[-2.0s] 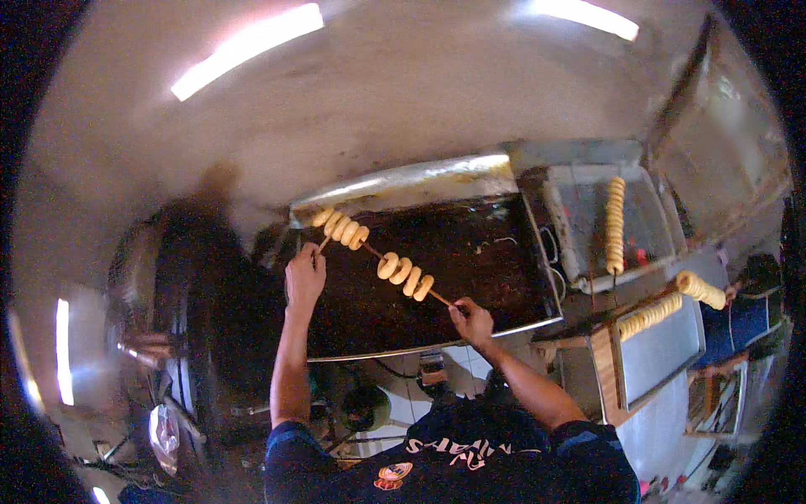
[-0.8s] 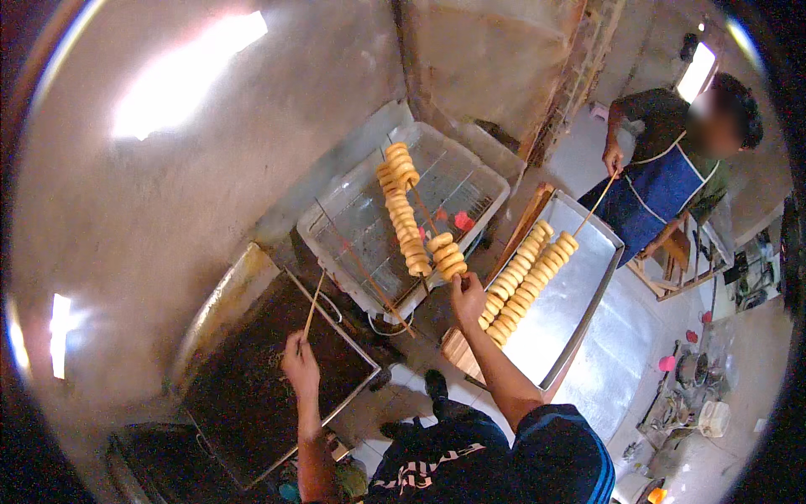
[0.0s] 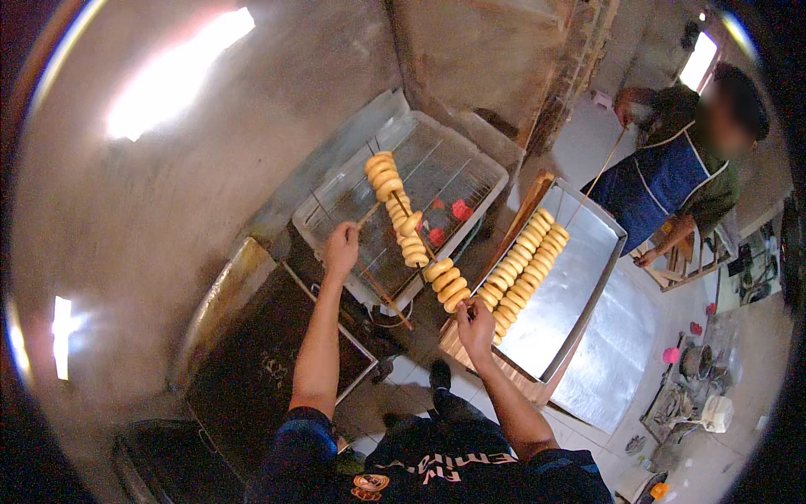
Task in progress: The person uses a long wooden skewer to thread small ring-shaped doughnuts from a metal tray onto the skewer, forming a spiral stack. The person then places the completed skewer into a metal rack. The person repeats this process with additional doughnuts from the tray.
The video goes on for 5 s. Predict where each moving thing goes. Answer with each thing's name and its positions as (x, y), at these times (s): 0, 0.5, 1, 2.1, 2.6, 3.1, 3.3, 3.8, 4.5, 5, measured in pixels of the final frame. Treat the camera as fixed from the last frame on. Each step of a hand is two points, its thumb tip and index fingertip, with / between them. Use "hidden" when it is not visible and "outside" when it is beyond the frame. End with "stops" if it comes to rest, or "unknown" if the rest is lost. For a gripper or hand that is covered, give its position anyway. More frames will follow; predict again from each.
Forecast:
long wooden skewer of fried doughnuts: (418, 239) (417, 241) (409, 240) (428, 190) stops
short wooden stick: (366, 218) (368, 213) (357, 210) (313, 462) outside outside outside outside hidden hidden
left hand: (354, 230)/(354, 228) (354, 228)/(353, 227) (335, 225)/(333, 222) (325, 470)/(329, 468) outside outside unknown
right hand: (462, 304)/(468, 308) (462, 305)/(467, 308) (452, 295)/(459, 297) (381, 419)/(374, 413) (444, 405)/(446, 403) (480, 416)/(484, 413) (455, 436)/(458, 433) (485, 503)/(482, 499) outside outside

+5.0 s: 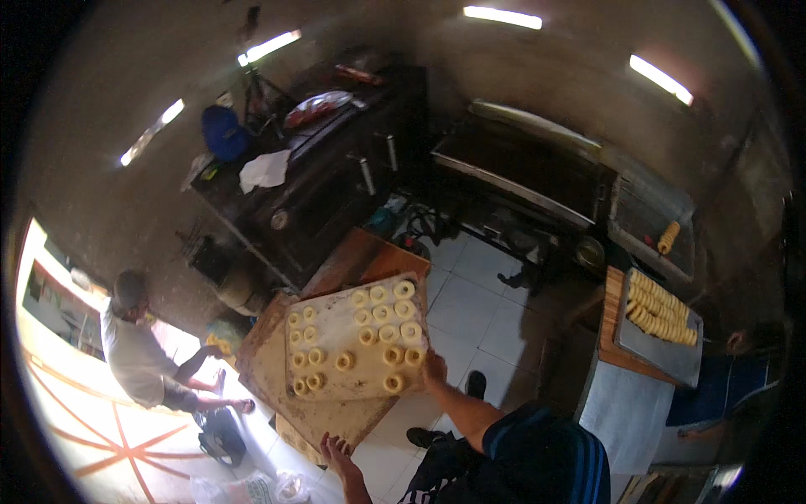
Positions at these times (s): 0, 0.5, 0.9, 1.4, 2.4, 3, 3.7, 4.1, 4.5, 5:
wooden board for small dough rings: (356, 338) (448, 289) (477, 237) (473, 221) (480, 198) (464, 195) (466, 194) (470, 196) (463, 199) (464, 185)
left hand: (328, 440)/(325, 434) (378, 375)/(371, 363) (401, 282)/(412, 281) (405, 256)/(410, 259) (428, 241)/(436, 245) (420, 241)/(426, 248) (419, 235)/(428, 244) (428, 244)/(435, 249) (413, 240)/(422, 252) (422, 225)/(433, 233)
right hand: (423, 347)/(420, 362) (534, 287)/(528, 301) (552, 240)/(548, 250) (516, 181)/(511, 170) (493, 176)/(486, 169) (520, 185)/(510, 180) (520, 176)/(512, 172) (492, 195)/(488, 179) (527, 186)/(520, 180) (520, 187)/(514, 180)

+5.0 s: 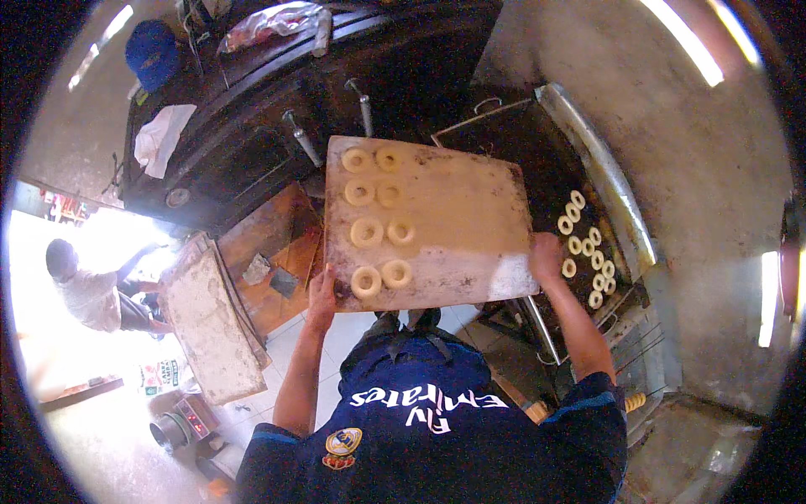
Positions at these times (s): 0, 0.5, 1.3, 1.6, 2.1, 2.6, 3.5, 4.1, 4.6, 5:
wooden board for small dough rings: (428, 227) (440, 227) (438, 229) (431, 227) (438, 229) (429, 217) (404, 237) (240, 313) hidden hidden
left hand: (330, 265)/(347, 273) (347, 261)/(360, 273) (344, 266)/(346, 262) (330, 267)/(341, 270) (346, 269)/(355, 272) (336, 263)/(347, 273) (326, 313)/(342, 317) (264, 383)/(263, 374) (356, 282)/(368, 278) (454, 493)/outside
right hand: (517, 258)/(519, 241) (472, 231)/(473, 219) (442, 189)/(445, 171) (521, 200)/(522, 189) (423, 185)/(416, 168) (489, 178)/(485, 165) (507, 199)/(505, 189) (416, 285)/(415, 276) (472, 359)/(479, 358) (479, 489)/(482, 488)

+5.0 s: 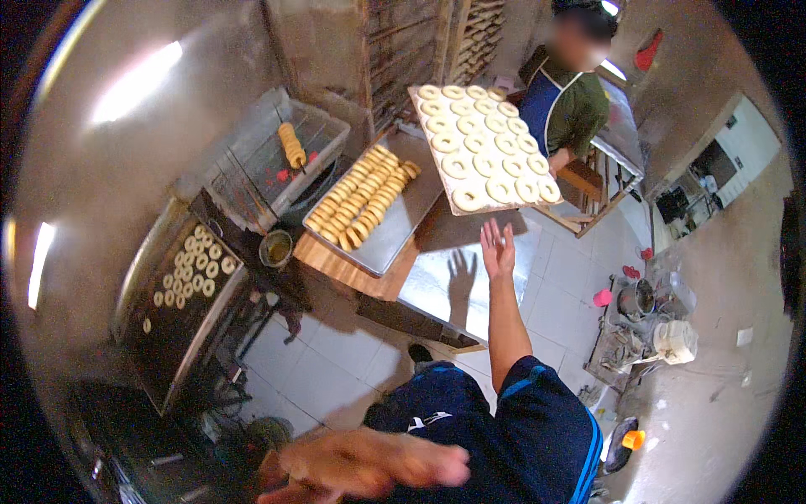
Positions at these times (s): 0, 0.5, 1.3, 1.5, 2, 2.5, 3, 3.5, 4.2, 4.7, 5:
wooden board for large dough rings: (484, 146) (484, 146) (316, 310) (309, 394) (277, 458) (228, 450) (216, 450) (218, 450) (214, 454) (230, 462) (221, 463)
raw dough ring: hidden hidden (353, 311) (334, 367) (291, 417) (257, 407) (236, 397) (229, 392) (223, 396) (248, 412) (227, 403)
raw dough ring: hidden hidden (319, 339) (328, 405) (309, 449) (276, 436) (254, 425) (247, 418) (240, 421) (268, 439) (245, 427)
raw dough ring: hidden hidden (358, 381) (379, 415) (347, 435) (307, 420) (284, 410) (275, 403) (267, 406) (298, 423) (272, 411)
raw dough ring: hidden hidden (284, 368) (320, 446) (328, 482) (296, 472) (274, 457) (267, 450) (260, 452) (291, 472) (266, 456)
raw dough ring: hidden hidden (326, 410) (373, 452) (367, 467) (329, 454) (306, 440) (297, 432) (290, 435) (323, 453) (295, 439)
raw dough ring: hidden hidden (254, 397) (315, 486) outside outside (299, 494) (290, 485) (284, 485) outside (293, 489)
left hand: (254, 487)/(351, 474) (362, 283)/(404, 262) (245, 424)/(274, 406) outside/(332, 479) outside outside outside/(320, 490) (313, 503)/(316, 480) (304, 500)/(311, 479) outside/(337, 498) (314, 503)/(319, 482)
right hand: (505, 230)/(506, 224) (491, 220)/(497, 206) (443, 251)/(422, 246) (362, 267)/(368, 277) (221, 365)/(207, 369) (196, 356)/(190, 358) (205, 373)/(193, 389) (217, 405)/(201, 420) (226, 428)/(215, 436) (197, 369)/(189, 370) (230, 442)/(212, 450)

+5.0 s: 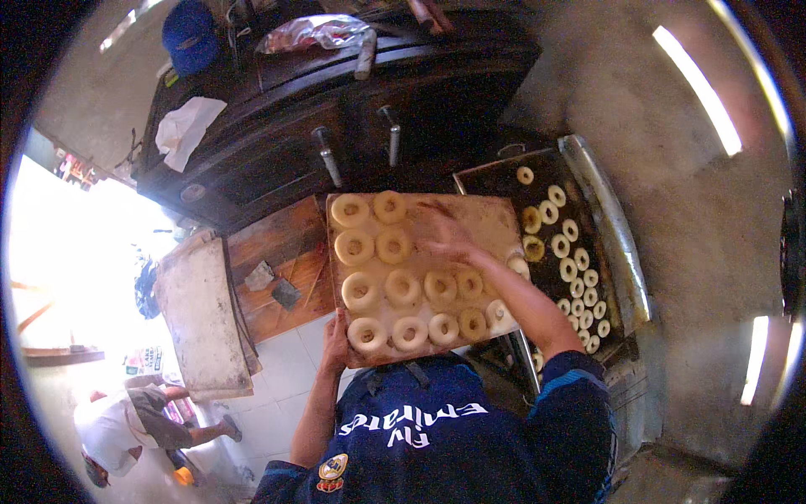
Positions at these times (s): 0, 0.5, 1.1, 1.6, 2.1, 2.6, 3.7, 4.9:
wooden board for large dough rings: (426, 275) (420, 275) (436, 268) (411, 271) (416, 261) (416, 262) (406, 262) (414, 260)
raw dough ring: (469, 283) (456, 287) (451, 283) (446, 280) (448, 267) (450, 263) (442, 262) (450, 267)
raw dough ring: (440, 286) (425, 289) (419, 288) (414, 287) (418, 273) (420, 269) (411, 268) (421, 270)
raw dough ring: (443, 329) (427, 335) (423, 333) (419, 332) (420, 315) (419, 314) (416, 310) (426, 311)
raw dough ring: (403, 287) (384, 291) (416, 281) (372, 294) (374, 277) (375, 275) (369, 273) (379, 276)
raw dough ring: (409, 333) (391, 338) (424, 324) (384, 339) (385, 322) (384, 321) (379, 318) (391, 320)
raw dough ring: (360, 291) (341, 295) (376, 283) (330, 302) (333, 283) (333, 283) (327, 284) (337, 287)
left hand: (340, 310)/(357, 317) (322, 309)/(342, 313) (359, 302)/(372, 307) (312, 318)/(333, 319) (314, 302)/(332, 297) (313, 300)/(332, 297) (308, 300)/(324, 295) (320, 306)/(334, 299)
right hand: (428, 245)/(426, 210) (491, 222)/(490, 211) (378, 227)/(373, 204) (504, 207)/(503, 195) (517, 283)/(505, 264) (538, 253)/(529, 237) (480, 297)/(483, 280) (450, 265)/(462, 261)

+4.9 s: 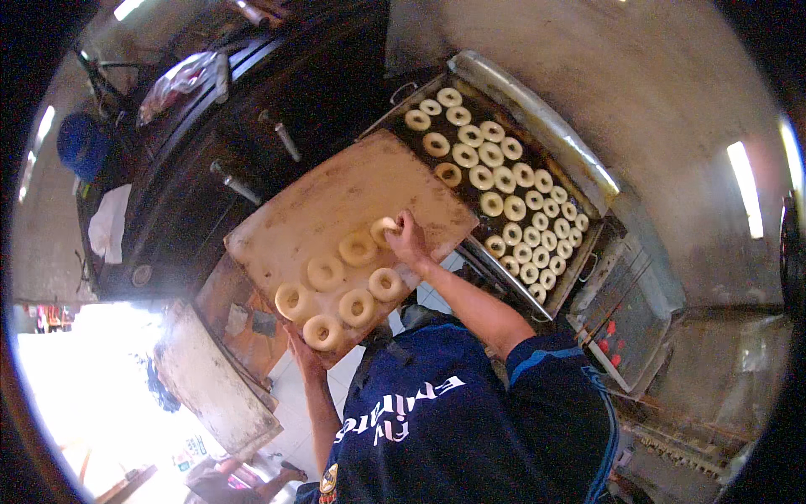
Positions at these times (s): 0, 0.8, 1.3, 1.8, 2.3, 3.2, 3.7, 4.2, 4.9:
wooden board for large dough rings: (351, 242) (344, 251) (337, 255) (350, 237) (336, 251) (340, 249) (346, 238) (338, 249) (349, 240)
raw dough ring: (387, 232) (471, 192) hidden hidden hidden hidden hidden hidden hidden
raw dough ring: (358, 248) (382, 242) (453, 190) (484, 200) hidden hidden hidden hidden hidden
raw dough ring: (385, 283) (380, 296) (364, 306) (382, 281) (462, 201) hidden hidden hidden hidden
raw dough ring: (326, 272) (319, 283) (303, 293) (323, 264) (305, 283) (447, 180) hidden hidden hidden
raw dough ring: (356, 307) (351, 317) (334, 328) (352, 301) (336, 321) (334, 323) (350, 310) (460, 190) hidden
raw dough ring: (293, 300) (288, 310) (272, 318) (290, 290) (273, 308) (272, 313) (286, 296) (273, 311) (320, 274)
left hand: (285, 325)/(298, 312) (277, 334)/(294, 325) (263, 340)/(278, 328) (279, 316)/(297, 306) (264, 332)/(284, 322) (264, 332)/(282, 323) (279, 320)/(290, 308) (264, 334)/(283, 322) (277, 325)/(289, 312)
right hand: (388, 230)/(398, 221) (391, 231)/(392, 217) (450, 194)/(459, 182) (386, 275)/(388, 261) (448, 207)/(455, 187) (441, 186)/(445, 172) (355, 308)/(354, 291) (451, 191)/(454, 174) (326, 275)/(331, 258)

